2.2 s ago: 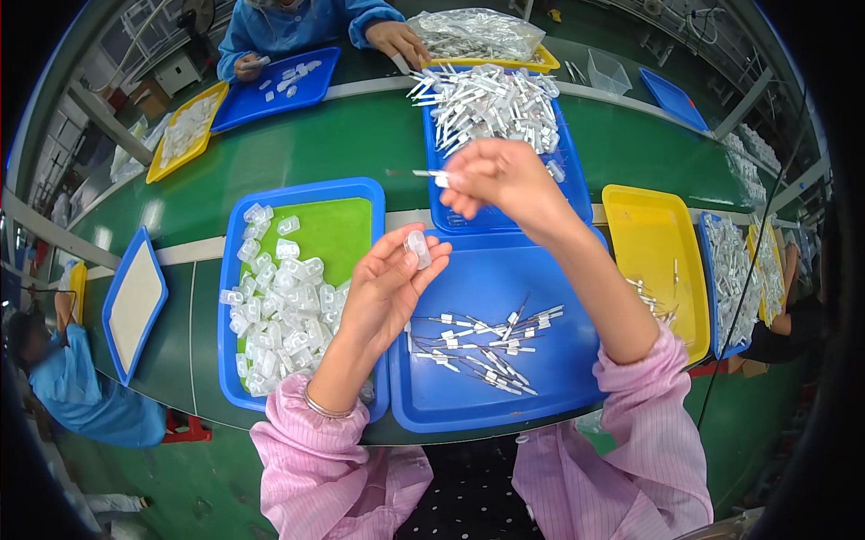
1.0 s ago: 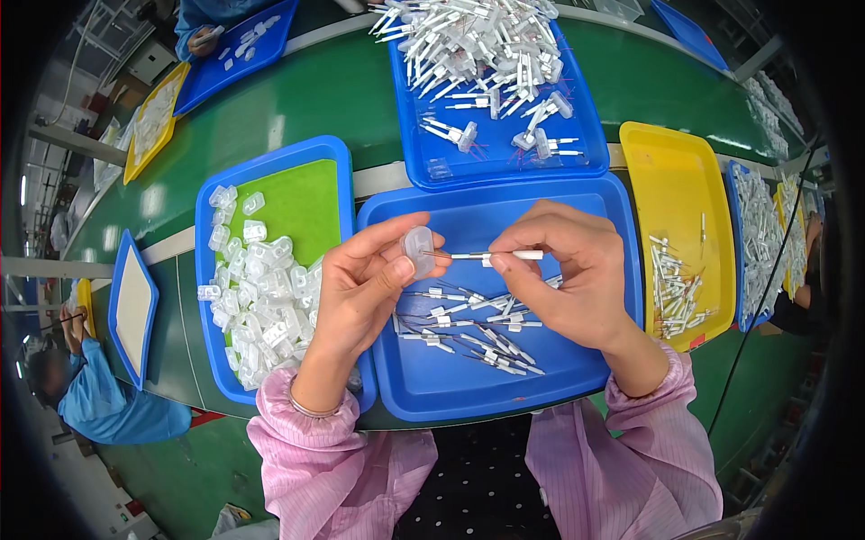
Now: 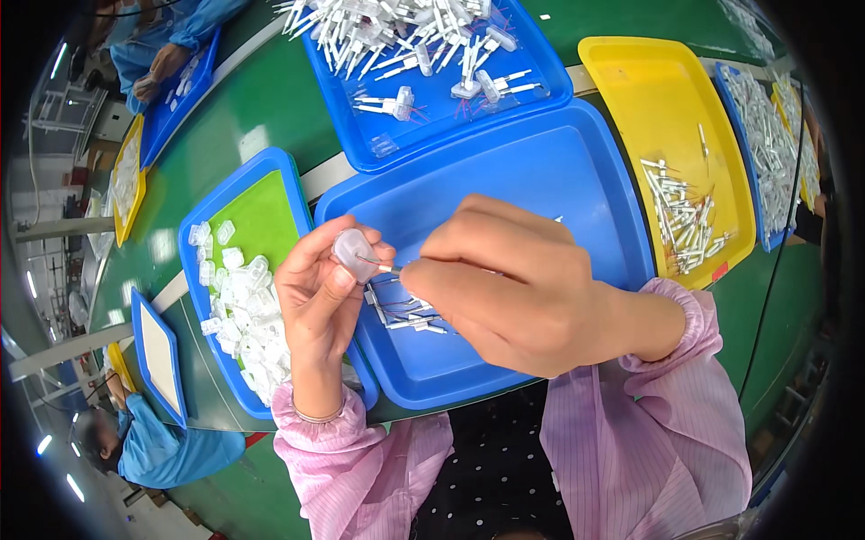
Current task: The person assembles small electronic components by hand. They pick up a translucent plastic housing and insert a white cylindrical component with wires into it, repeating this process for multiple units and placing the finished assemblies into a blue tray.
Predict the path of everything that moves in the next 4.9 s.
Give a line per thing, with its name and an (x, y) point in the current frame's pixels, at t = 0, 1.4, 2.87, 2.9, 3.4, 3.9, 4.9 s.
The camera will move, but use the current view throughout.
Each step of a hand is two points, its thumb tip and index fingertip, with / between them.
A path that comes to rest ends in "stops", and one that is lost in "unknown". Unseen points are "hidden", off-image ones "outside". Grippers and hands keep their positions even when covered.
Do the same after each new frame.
translucent plastic housing: (355, 254) (364, 257) hidden hidden (352, 234) (375, 249) (357, 258)
white component with dark wires: (392, 270) (392, 259) (431, 246) (431, 246) (435, 235) (431, 231) (438, 254)
left hand: (347, 274)/(342, 214) (369, 282)/(355, 226) (376, 269)/(365, 264) (375, 270)/(364, 266) (340, 246)/(352, 198) (344, 259)/(369, 207) (352, 282)/(347, 222)
right hand: (440, 284)/(425, 271) (435, 270)/(424, 259) (430, 245)/(435, 254) (431, 243)/(436, 253) (436, 233)/(437, 238) (439, 234)/(443, 229) (452, 255)/(443, 248)

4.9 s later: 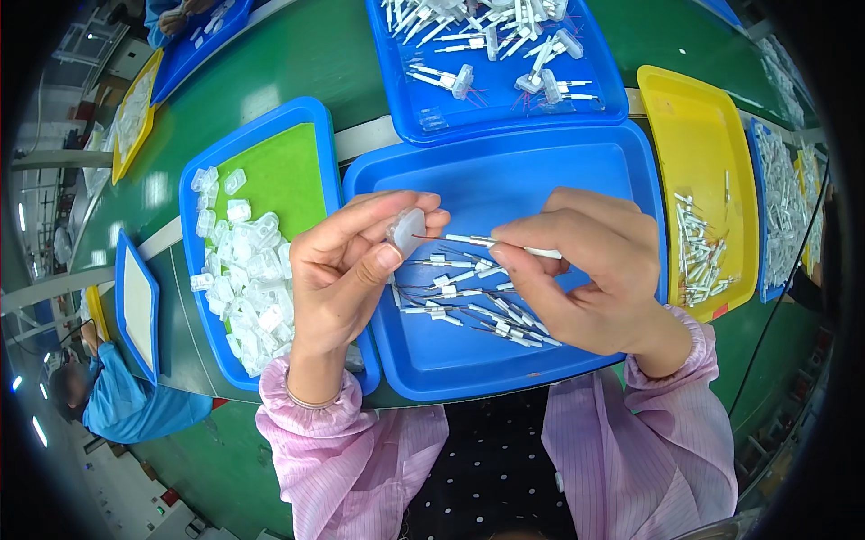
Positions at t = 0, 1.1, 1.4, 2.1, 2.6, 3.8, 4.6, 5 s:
translucent plastic housing: (407, 232) (441, 249) (392, 204) (421, 218) (430, 230) (439, 244) hidden hidden
white component with dark wires: (500, 244) (470, 253) (425, 195) (454, 205) (483, 225) (487, 246) hidden hidden
white component with red wires: hidden hidden hidden (580, 267) (502, 268) (522, 269) hidden hidden
left hand: (396, 258)/(401, 190) (420, 283)/(414, 239) (365, 220)/(376, 186) (405, 237)/(419, 175) (421, 248)/(428, 181) (426, 266)/(418, 227) (253, 224)/(252, 211) (256, 208)/(247, 219)
right hand: (512, 249)/(510, 240) (475, 267)/(480, 260) (701, 188)/(699, 178) (582, 270)/(588, 252) (540, 279)/(536, 267) (469, 265)/(475, 254) (437, 300)/(420, 265) (448, 322)/(433, 304)

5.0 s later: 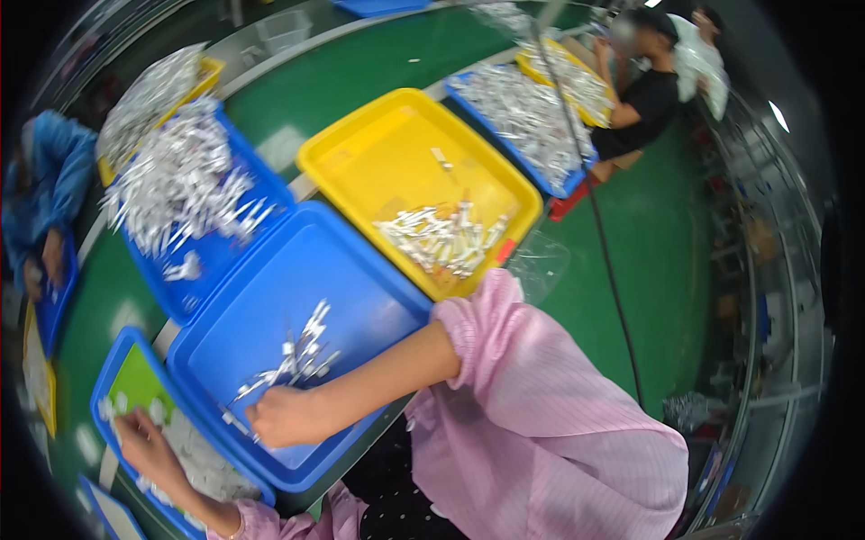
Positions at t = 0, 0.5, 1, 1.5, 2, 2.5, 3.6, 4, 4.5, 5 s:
translucent plastic housing: hidden (156, 380) (174, 382) (185, 384) (197, 386) (202, 386) (190, 388) (216, 388) (227, 390) (197, 384)
white component with dark wires: hidden hidden (217, 327) (227, 385) (221, 353) (226, 365) (226, 381) (227, 369) (230, 384) (214, 365)
left hand: (139, 409)/(139, 419) (159, 392)/(140, 355) (164, 389)/(160, 352) (232, 395)/(229, 366) (179, 392)/(185, 357) (200, 394)/(194, 365) (184, 398)/(179, 365) (221, 400)/(203, 369) (240, 401)/(219, 384) (197, 393)/(191, 375)
right hand: (297, 425)/(278, 419) (272, 422)/(273, 417) (223, 324)/(217, 321) (221, 381)/(218, 387) (232, 350)/(217, 348) (240, 362)/(222, 357) (238, 378)/(222, 371) (236, 367)/(227, 360) (239, 381)/(234, 378) (449, 154)/(454, 148)

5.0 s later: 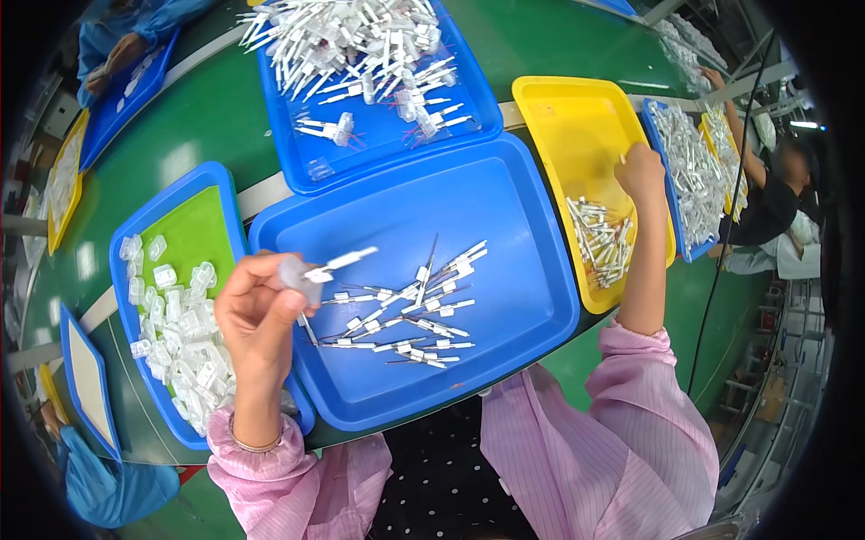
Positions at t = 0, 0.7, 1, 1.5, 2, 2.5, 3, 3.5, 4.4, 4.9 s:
translucent plastic housing: (300, 279) (296, 263) (299, 266) (303, 267) (306, 281) (314, 281) (330, 273) (353, 118) (363, 120) (363, 120)
white component with dark wires: (338, 263) (306, 238) (317, 241) (332, 247) (338, 263) (359, 268) (365, 265) (380, 102) (389, 119) (389, 119)
white component with red wires: hidden (386, 232) (379, 230) (385, 313) (369, 267) (374, 286) (381, 269) (390, 109) (389, 128) (389, 128)
white component with dark wires: hidden hidden hidden hidden hidden hidden hidden hidden (352, 243) (343, 270)
left hand: (297, 293)/(292, 263) (287, 281)/(292, 246) (289, 286)/(297, 248) (299, 285)/(301, 248) (310, 303)/(308, 262) (318, 301)/(311, 270) (336, 300)/(321, 263) (200, 283)/(200, 261) (257, 286)/(266, 227) (275, 295)/(285, 242)
right hand: (627, 164)/(631, 161) (382, 254)/(363, 238) (371, 250)/(358, 234) (372, 305)/(353, 289) (362, 284)/(350, 266) (351, 289)/(339, 277) (366, 277)/(360, 252) (387, 98)/(393, 95) (363, 255)/(360, 246) (374, 274)/(364, 263)

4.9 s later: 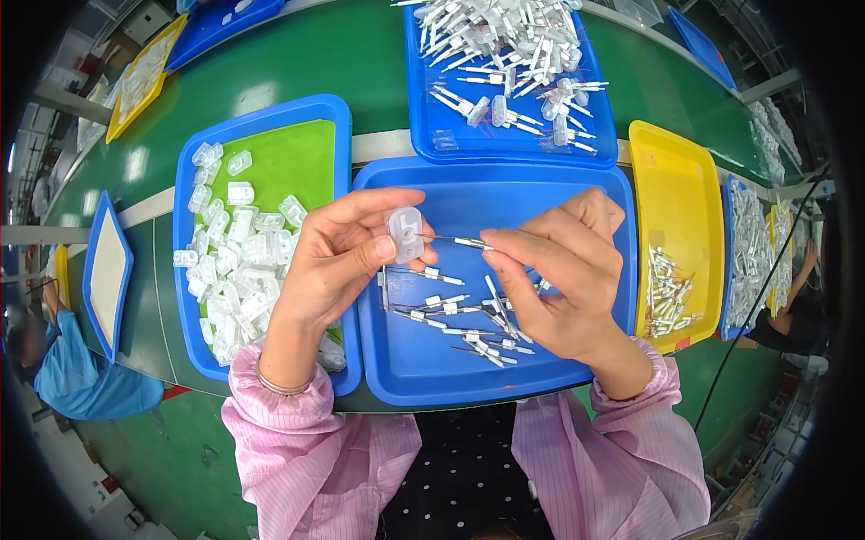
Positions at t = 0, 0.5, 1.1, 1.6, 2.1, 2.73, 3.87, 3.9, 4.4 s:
translucent plastic housing: (406, 234) (414, 235) (438, 246) (438, 254) (409, 216) (396, 205) (398, 235) (399, 235) (412, 236)
white component with dark wires: (473, 243) (469, 256) (460, 249) (467, 258) (456, 216) (431, 197) (446, 239) (446, 240) (456, 231)
white component with red wires: hidden hidden hidden hidden hidden (543, 251) (483, 278) (483, 275) (482, 251)
left hand: (394, 246)/(417, 197) (412, 259)/(425, 209) (440, 266)/(447, 222) (445, 274)/(448, 236) (415, 237)/(414, 198) (387, 226)/(400, 179) (403, 260)/(410, 206) (403, 261)/(409, 207) (419, 259)/(424, 214)
right hand: (499, 256)/(500, 243) (493, 268)/(488, 254) (474, 257)/(477, 256) (480, 270)/(480, 265) (657, 268)/(659, 265) (555, 253)/(551, 236) (487, 285)/(494, 274) (485, 286)/(492, 275) (461, 267)/(457, 258)

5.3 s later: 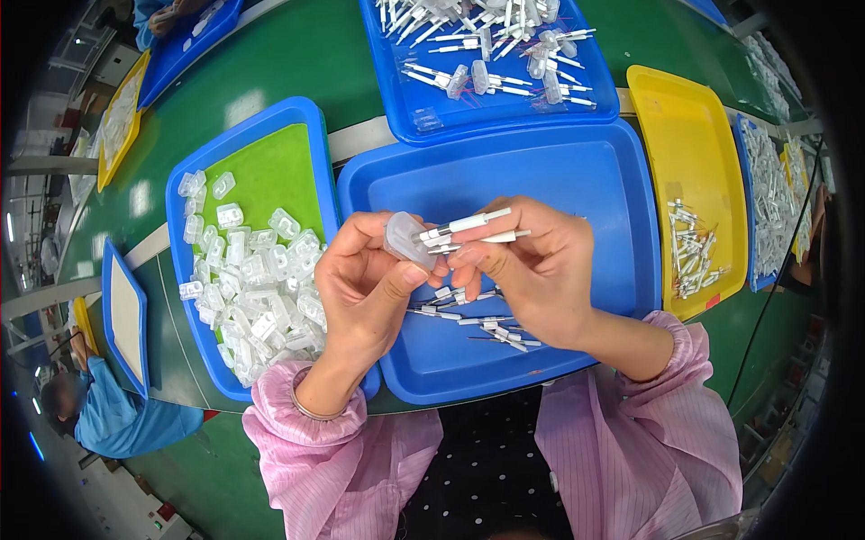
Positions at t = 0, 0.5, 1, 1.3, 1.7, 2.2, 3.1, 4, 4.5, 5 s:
translucent plastic housing: (408, 240) (402, 238) (425, 232) (437, 228) (466, 60) (472, 81) stops
white component with dark wires: (466, 224) (465, 231) (467, 231) (454, 241) (493, 39) (496, 52) (503, 84) stops
white component with red wires: (484, 242) (475, 255) (476, 245) (469, 244) (496, 54) (498, 66) (503, 94) stops
translucent plastic housing: hidden hidden hidden hidden hidden (239, 182) (385, 237) (390, 247) (394, 251) (397, 256)
white component with dark wires: hidden hidden hidden hidden (445, 257) (457, 252) (496, 236) (496, 269) stops
left hand: (418, 266)/(410, 222) (414, 265)/(403, 217) (430, 265)/(421, 220) (437, 263)/(428, 210) (234, 224)/(226, 198) (243, 184)/(235, 177) (360, 251)/(394, 188) (378, 265)/(403, 206) (388, 268)/(402, 215) (393, 272)/(407, 219)
right hand: (466, 251)/(459, 246) (459, 264)/(451, 244) (474, 235)/(473, 209) (476, 240)/(472, 225) (489, 41)/(492, 40) (465, 284)/(457, 275) (502, 245)/(495, 228) (495, 279)/(498, 267) stops

